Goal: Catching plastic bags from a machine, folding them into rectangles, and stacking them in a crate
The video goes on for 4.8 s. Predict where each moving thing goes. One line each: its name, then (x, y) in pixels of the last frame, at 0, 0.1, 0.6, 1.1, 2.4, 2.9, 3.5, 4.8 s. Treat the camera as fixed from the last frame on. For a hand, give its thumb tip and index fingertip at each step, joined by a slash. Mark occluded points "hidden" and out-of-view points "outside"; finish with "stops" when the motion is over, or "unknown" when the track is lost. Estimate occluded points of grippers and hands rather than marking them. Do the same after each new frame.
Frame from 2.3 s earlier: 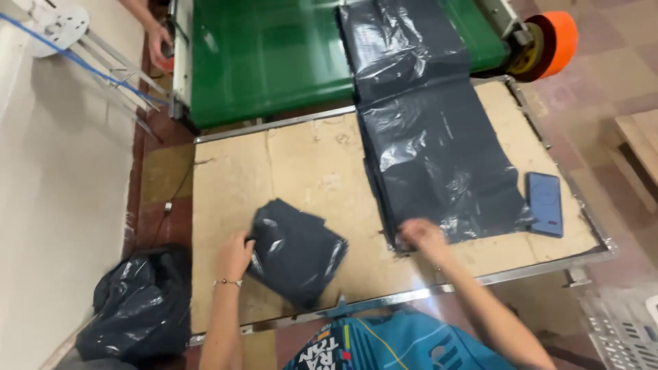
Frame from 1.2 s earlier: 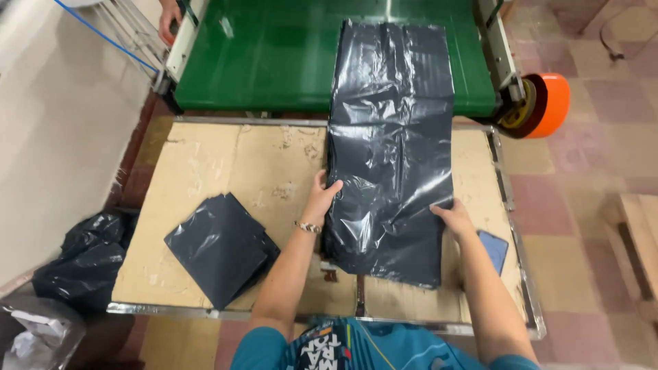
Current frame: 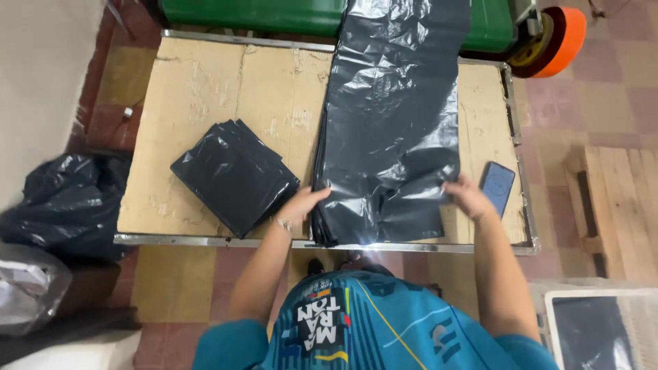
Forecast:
black plastic bag bundle: (234, 176) (234, 176) (234, 176) (234, 176) (234, 176) (234, 176) (234, 176) (251, 178)
black plastic bag bundle: (393, 113) (392, 119) (420, 148) (393, 126) (390, 155) (399, 155) (409, 174) (379, 186)
left hand: (332, 189)/(328, 191) (330, 196)/(325, 196) (341, 102)/(370, 122) (350, 91)/(345, 73) (343, 146)/(328, 133) (390, 161)/(383, 130) (399, 184)/(394, 186) (217, 152)/(215, 148)
right hand: (441, 183)/(445, 173) (435, 199)/(441, 183) (538, 142)/(523, 141) (447, 94)/(460, 100) (463, 174)/(457, 164) (407, 138)/(419, 117) (395, 220)/(388, 207) (404, 169)/(397, 163)

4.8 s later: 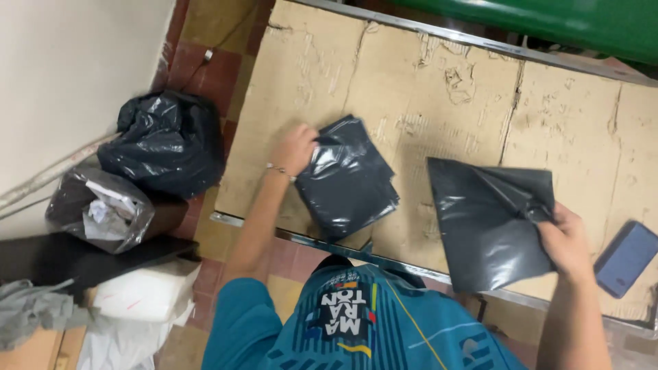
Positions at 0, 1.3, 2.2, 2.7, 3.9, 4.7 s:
black plastic bag bundle: (347, 177) (355, 203) outside hidden hidden hidden
black plastic bag bundle: (493, 224) (352, 191) outside outside hidden hidden
black plastic bag bundle: hidden hidden hidden hidden outside (364, 92)
black plastic bag bundle: hidden hidden hidden hidden outside (562, 74)
left hand: (316, 142)/(315, 137) (361, 168)/(358, 148) outside (593, 352)/(592, 354) (369, 6)/(376, 17) (312, 238)/(312, 240)
right hand: (535, 216)/(526, 206) (365, 213)/(405, 176) outside outside (597, 44)/(558, 60) (431, 184)/(407, 185)

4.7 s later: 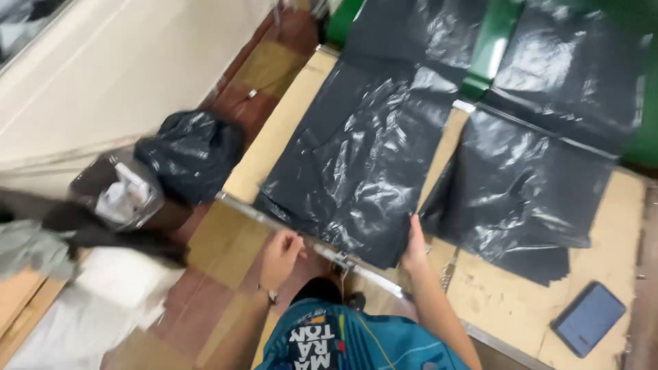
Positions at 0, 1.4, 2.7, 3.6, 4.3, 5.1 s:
black plastic bag bundle: (370, 128) (358, 128) (354, 166) (352, 168) (339, 190) (328, 213)
left hand: (301, 236)/(301, 239) (287, 208)/(280, 179) (319, 100)/(312, 99) (310, 108)/(334, 131) (344, 162)/(342, 141) (309, 225)/(305, 228)
right hand: (415, 213)/(395, 215) (381, 222)/(411, 208) (419, 129)/(427, 130) (408, 139)/(414, 137) (348, 166)/(360, 151) (303, 251)/(304, 240)

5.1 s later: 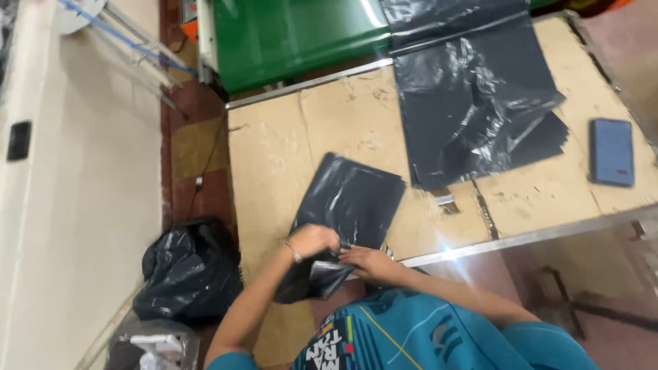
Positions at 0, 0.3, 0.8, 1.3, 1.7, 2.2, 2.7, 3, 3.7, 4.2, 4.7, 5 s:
black plastic bag bundle: (344, 221) (356, 201) (321, 213) stops
black plastic bag bundle: (473, 67) (473, 67) (451, 64) (450, 64) (445, 64) (471, 80) (499, 160) (441, 126) (437, 129) (449, 152) (442, 156) (451, 149)
left hand: (339, 244)/(337, 249) (312, 205)/(309, 204) (375, 167)/(362, 165) (415, 145)/(408, 148) (408, 139)/(401, 142) (412, 141)/(404, 140) (416, 189)/(439, 170) (385, 96)/(370, 105) (437, 102)/(427, 94) (367, 104)/(397, 114) (396, 156)/(383, 147) (433, 200)/(427, 197)
right hand: (351, 268)/(344, 259) (379, 217)/(376, 222) (547, 119)/(564, 119) (543, 86)/(559, 75) (527, 66)/(554, 20) (598, 96)/(597, 77) outside (522, 40)/(523, 50) (481, 51)/(494, 48) (537, 101)/(538, 92) (550, 155)/(531, 147) (464, 184)/(453, 165)

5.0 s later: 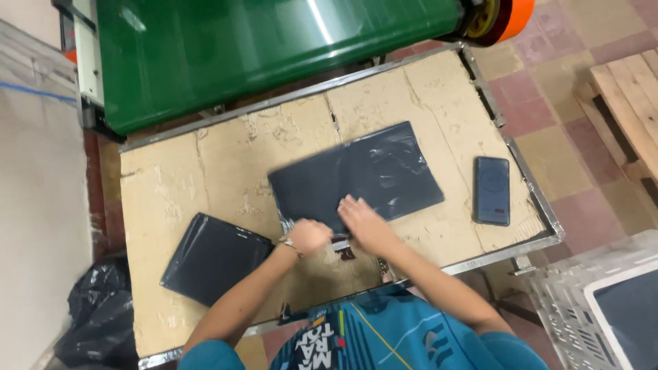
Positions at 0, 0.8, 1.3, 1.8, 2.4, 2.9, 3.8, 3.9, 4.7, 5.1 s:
black plastic bag bundle: (216, 261) (216, 261) (216, 261) (216, 261) (223, 275) (230, 289) (657, 331) (644, 318) hidden hidden
black plastic bag bundle: (357, 180) (405, 191) (409, 182) (385, 217) (234, 256) (231, 282) outside (650, 316) outside hidden
left hand: (330, 241)/(326, 237) (368, 170)/(355, 163) (368, 165)/(360, 162) (321, 235)/(316, 234) (196, 238)/(181, 237) (228, 265)/(220, 247) (626, 292)/(620, 280) (611, 283)/(607, 273) (614, 297)/(611, 277) (275, 183)/(275, 183)
right hand: (354, 227)/(342, 208) (424, 212)/(413, 217) (433, 205)/(436, 206) (386, 212)/(391, 224) (265, 270)/(267, 258) (245, 279)/(253, 231) outside outside outside (412, 184)/(407, 178)

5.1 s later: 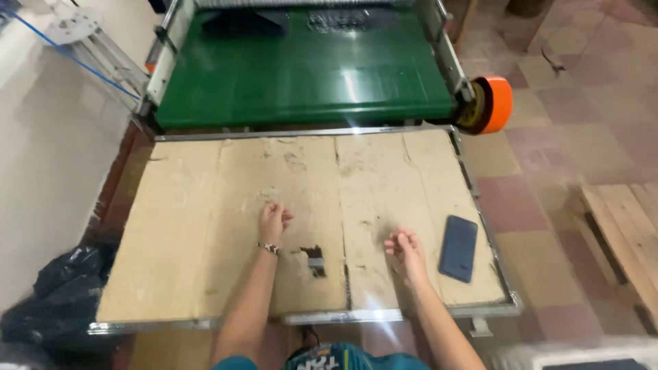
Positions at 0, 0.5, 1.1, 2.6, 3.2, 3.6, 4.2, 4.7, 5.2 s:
black plastic bag bundle: (245, 23) (245, 23) (197, 120) (202, 181) (189, 178) (174, 190) (206, 210) (239, 204) (234, 198)
black plastic bag bundle: (352, 21) (352, 21) (347, 119) (385, 146) stops
left hand: (283, 206)/(282, 207) (233, 142)/(248, 146) (183, 190)/(181, 185) (221, 251)/(213, 217) (197, 307)/(191, 278) (112, 329)/(127, 308) (101, 152)/(119, 154) (188, 179)/(180, 178) (217, 186)/(227, 193)
right hand: (401, 236)/(398, 231) (378, 132)/(368, 146) (366, 214)/(348, 215) (280, 265)/(271, 258) (245, 244)/(248, 222) (244, 263)/(241, 258) (287, 182)/(289, 179) (273, 158)/(294, 152) (267, 143)/(281, 133)

